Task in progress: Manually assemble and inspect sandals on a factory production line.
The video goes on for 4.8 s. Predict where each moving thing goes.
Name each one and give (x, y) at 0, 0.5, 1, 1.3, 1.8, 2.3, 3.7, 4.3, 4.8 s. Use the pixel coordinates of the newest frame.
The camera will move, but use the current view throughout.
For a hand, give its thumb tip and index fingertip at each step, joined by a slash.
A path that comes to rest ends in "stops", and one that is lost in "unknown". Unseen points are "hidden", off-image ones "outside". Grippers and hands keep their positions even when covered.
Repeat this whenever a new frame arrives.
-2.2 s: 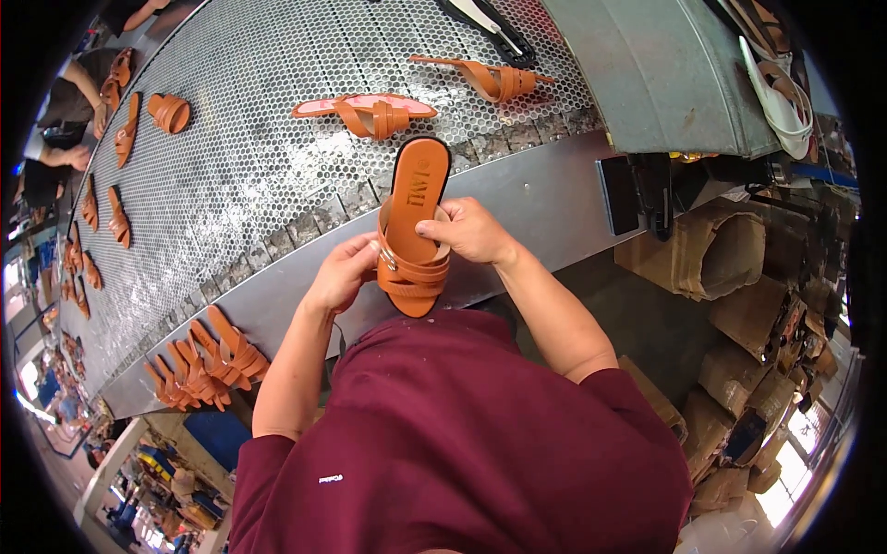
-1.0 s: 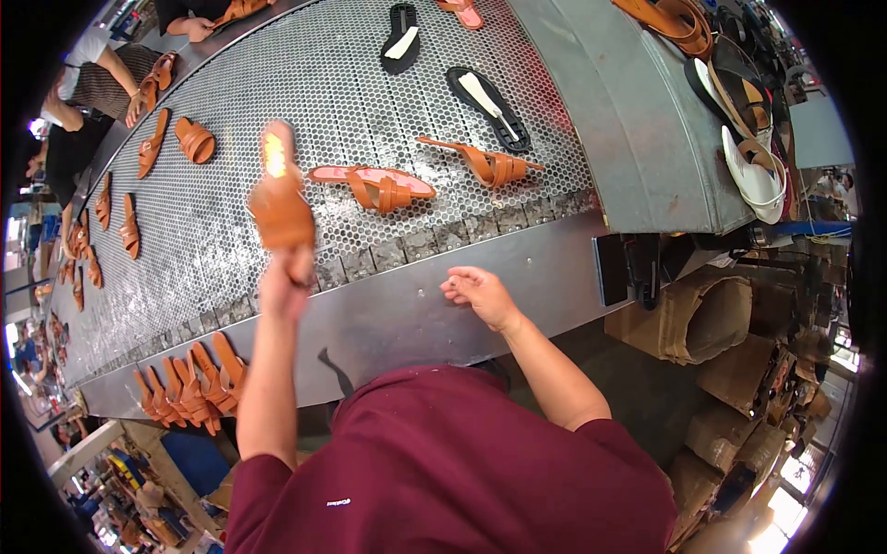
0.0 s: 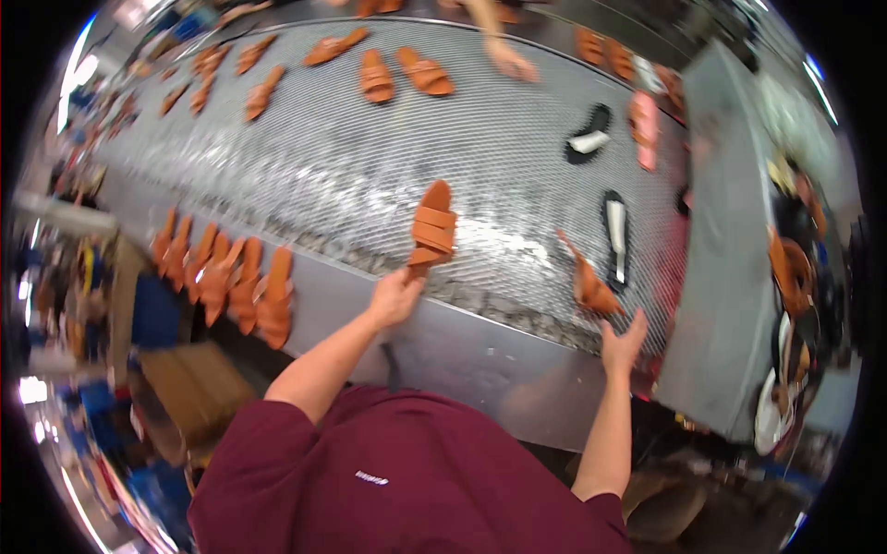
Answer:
tan sandal upper: (432, 230) (355, 296) (325, 304) (341, 317) stops
tan sandal upper: (589, 281) (590, 278) (530, 350) (512, 380) (431, 301) (266, 283) (587, 408) (596, 388) (597, 377)
black sole with white strip: (615, 240) (615, 240) (615, 240) (615, 240) (615, 240) (590, 273) (510, 366) (540, 360) (563, 354)
left hand: (422, 278)/(420, 280) (355, 338)/(351, 341) (315, 342)/(308, 340) (412, 377)/(405, 335) (438, 328)/(444, 331) (291, 290)/(295, 293) (496, 318)/(485, 301) (534, 307)/(538, 308) (554, 302)/(564, 300)
right hand: (609, 324)/(642, 307) (610, 317)/(610, 310) (568, 366)/(564, 356) (554, 364)/(546, 357) (589, 280)/(624, 271) (587, 314)/(613, 297) (577, 416)/(573, 405) (587, 395)/(581, 389) (586, 384)/(579, 379)

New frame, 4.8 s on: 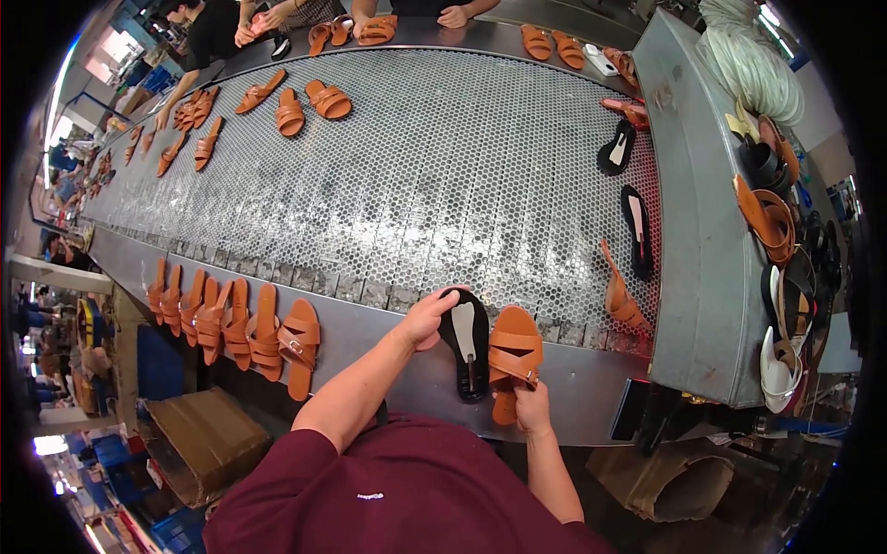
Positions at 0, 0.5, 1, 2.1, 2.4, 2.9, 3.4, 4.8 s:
tan sandal upper: (513, 363) (489, 343) (496, 341) (514, 350) (523, 351) (539, 356) (535, 387) (590, 377)
black sole with white strip: (466, 342) (472, 300) (490, 333) (509, 344) (518, 346) (533, 353) (532, 384) (590, 379)
left hand: (455, 292)/(469, 289) (467, 311)/(472, 282) (482, 315)/(485, 296) (497, 325)/(497, 315) (504, 321)/(505, 311) (486, 337)/(484, 338) (487, 352)/(481, 355) (550, 395)/(571, 366)
right hand: (512, 373)/(505, 369) (483, 371)/(479, 365) (483, 371)/(479, 367) (491, 379)/(489, 372) (503, 377)/(498, 372) (519, 375)/(510, 372) (509, 396)/(511, 398) (560, 406)/(574, 368)

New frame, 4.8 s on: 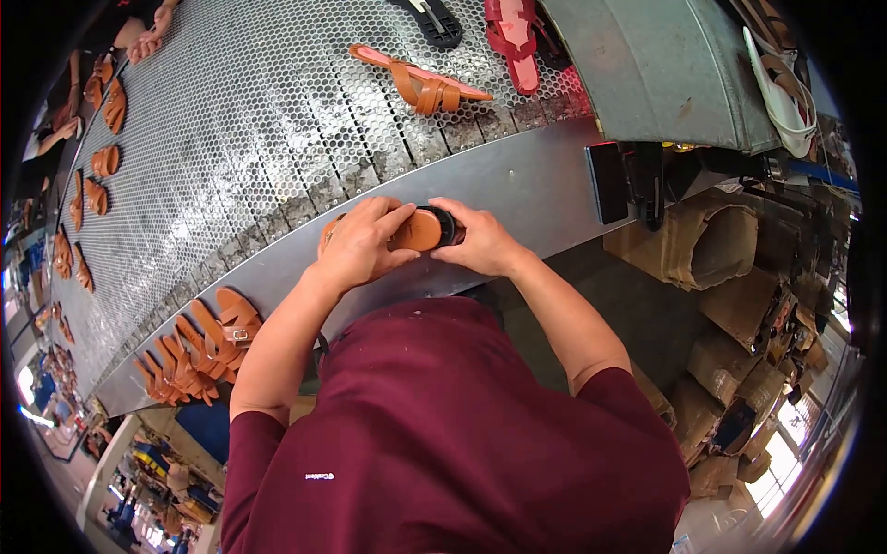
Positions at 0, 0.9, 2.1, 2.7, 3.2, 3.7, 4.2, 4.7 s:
tan sandal upper: (395, 231) (414, 227) (448, 200) (456, 203) (393, 173) (178, 86) stops
black sole with white strip: (405, 230) (418, 224) (448, 200) (456, 203) (393, 173) (178, 86) stops
tan sandal upper: (421, 82) (421, 82) (421, 82) (421, 82) (421, 82) (416, 105) (302, 177) (364, 162)
black sole with white strip: (428, 17) (428, 17) (428, 17) (428, 17) (428, 17) (428, 17) (414, 4) (449, 172)
left hand: (409, 255)/(411, 209) (430, 252)/(432, 205) (410, 171)/(411, 165) (440, 209)/(445, 211) (402, 219)/(397, 199) (349, 126)/(337, 87) (313, 213)/(321, 209) (375, 203)/(379, 198)
right hand: (440, 254)/(433, 201) (447, 223)/(444, 195) (461, 200)/(454, 202) (466, 198)/(463, 205) (462, 154)/(458, 142) (460, 114)/(448, 108) (412, 62)/(432, 26) (476, 229)/(487, 181)

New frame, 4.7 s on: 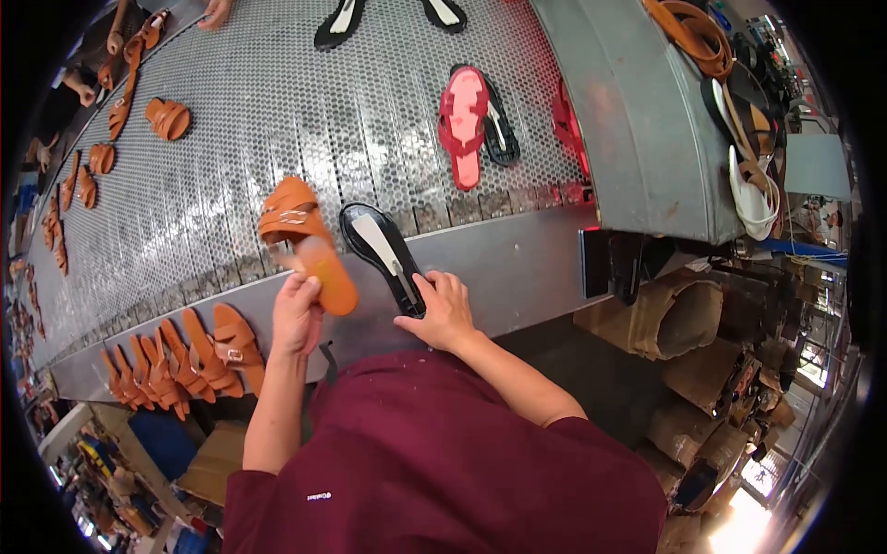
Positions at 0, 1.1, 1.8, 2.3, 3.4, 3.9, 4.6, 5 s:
tan sandal upper: (305, 244) (440, 263) (431, 260) (439, 257) (453, 256) (460, 261) (471, 265) (476, 259)
black sole with white strip: (384, 258) (393, 249) (423, 251) (434, 250) (451, 252) (458, 256) (477, 257) (478, 256)
left hand: (313, 279)/(318, 275) (366, 213)/(368, 209) (413, 231)/(405, 206) (421, 226)/(415, 208) (419, 239)/(419, 237) (415, 246)/(412, 244) (416, 244)/(410, 242) (492, 291)/(507, 256)
right hand: (405, 311)/(422, 267) (448, 285)/(441, 279) (437, 289)/(432, 289) (444, 287)/(439, 286) (458, 278)/(450, 279) (468, 279)/(462, 285) (495, 279)/(498, 280) (500, 276)/(507, 276)

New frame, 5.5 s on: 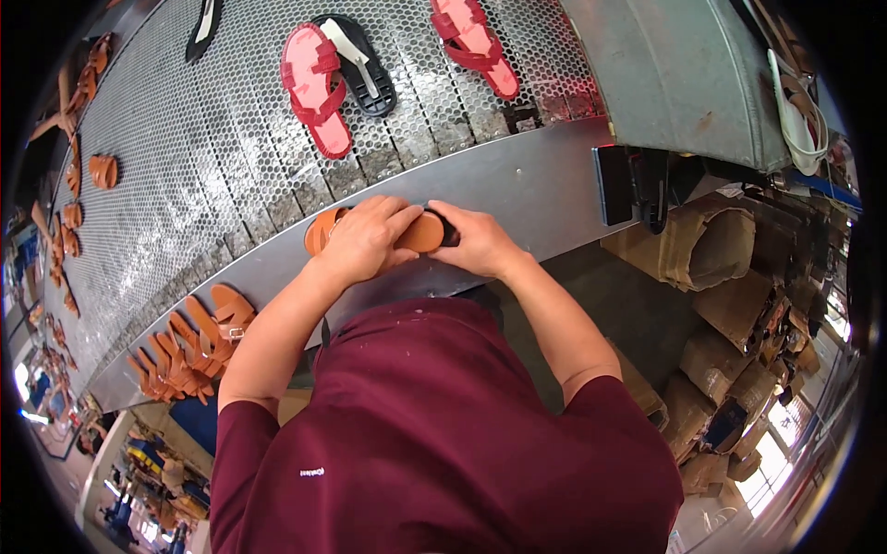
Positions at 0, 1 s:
tan sandal upper: (381, 231) (409, 229)
black sole with white strip: (391, 230) (418, 227)
left hand: (407, 256)/(417, 209) (431, 257)/(442, 204)
right hand: (436, 252)/(433, 204) (457, 257)/(451, 200)

